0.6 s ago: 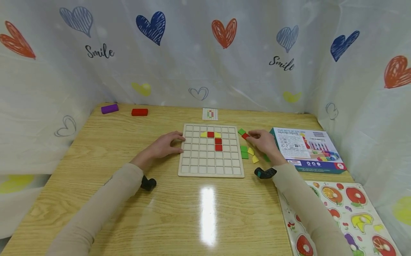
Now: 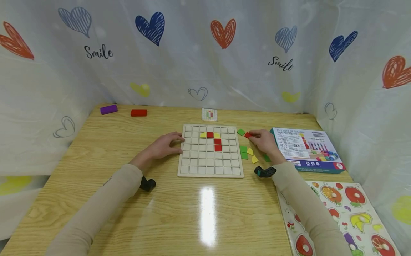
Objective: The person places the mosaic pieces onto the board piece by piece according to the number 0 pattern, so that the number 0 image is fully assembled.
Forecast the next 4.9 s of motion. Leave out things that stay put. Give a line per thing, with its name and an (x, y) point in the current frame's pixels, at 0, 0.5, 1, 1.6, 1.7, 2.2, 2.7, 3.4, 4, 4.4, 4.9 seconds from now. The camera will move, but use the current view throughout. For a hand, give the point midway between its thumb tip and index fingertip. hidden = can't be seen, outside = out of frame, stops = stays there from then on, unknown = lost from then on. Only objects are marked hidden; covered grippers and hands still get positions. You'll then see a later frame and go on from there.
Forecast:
red square tile: (248, 135) (248, 135) (248, 135) (244, 135) (241, 135) (226, 147) (219, 154) stops
right hand: (248, 135) (247, 136) (247, 136) (241, 135) (239, 137) (225, 147) (219, 154) (218, 155) (218, 155) (217, 156) (231, 152)

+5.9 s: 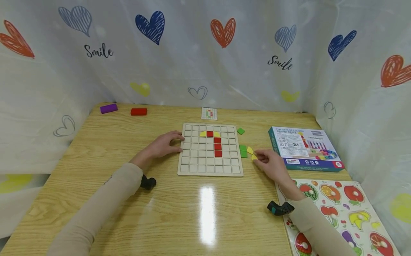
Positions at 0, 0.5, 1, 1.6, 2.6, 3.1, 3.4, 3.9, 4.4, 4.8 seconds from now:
yellow quarter-circle tile: (254, 158) (252, 160) (251, 160) (251, 161) (222, 161) (218, 161) stops
right hand: (254, 157) (251, 160) (250, 161) (248, 162) (218, 161) stops

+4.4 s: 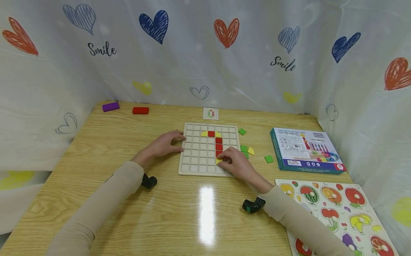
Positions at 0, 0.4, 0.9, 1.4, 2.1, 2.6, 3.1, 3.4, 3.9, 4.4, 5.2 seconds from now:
green square tile: (242, 132) (242, 132) (242, 132) (242, 132) (242, 132) (243, 132) (243, 133) (238, 133) (216, 155) (212, 161) (211, 161)
right hand: (216, 162) (216, 162) (221, 155) (247, 132) (241, 131) (242, 132) (242, 133) (236, 134) (216, 155) (210, 161) (209, 161)

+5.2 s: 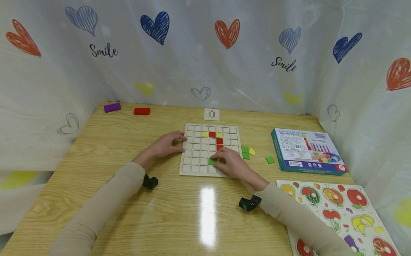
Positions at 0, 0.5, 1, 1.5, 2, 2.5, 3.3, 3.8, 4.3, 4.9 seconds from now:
yellow quarter-circle tile: (252, 151) (252, 151) (252, 151) (252, 151) (255, 146) (252, 151) (247, 146) (217, 156) (204, 161) (204, 161)
right hand: (210, 162) (225, 154) (253, 151) (251, 151) (254, 147) (251, 151) (244, 147) (215, 158) (201, 162) (201, 161)

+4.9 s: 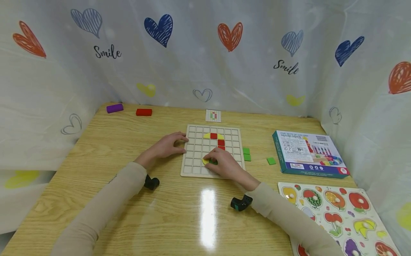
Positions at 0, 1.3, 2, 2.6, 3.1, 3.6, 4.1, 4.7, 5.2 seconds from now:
green square tile: (247, 157) (247, 157) (247, 157) (251, 154) (251, 155) (247, 146) (217, 142) (206, 141) (206, 142)
right hand: (203, 163) (247, 148) (247, 157) (250, 156) (251, 155) (246, 146) (217, 142) (206, 141) (205, 142)

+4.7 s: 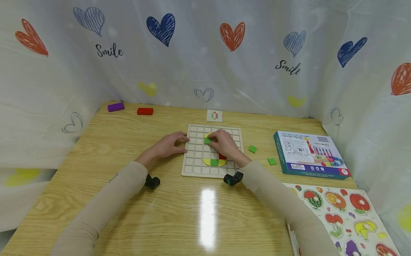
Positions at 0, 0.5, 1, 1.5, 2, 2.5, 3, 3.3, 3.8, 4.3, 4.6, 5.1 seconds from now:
green square tile: (252, 149) (252, 149) (252, 149) (252, 149) (252, 149) (252, 148) (252, 149) (251, 149) (253, 150) (251, 147) (244, 143) (222, 144)
right hand: (207, 140) (206, 141) (206, 141) (225, 139) (253, 143) (254, 148) (252, 149) (252, 149) (254, 149) (250, 147) (243, 143) (222, 144)

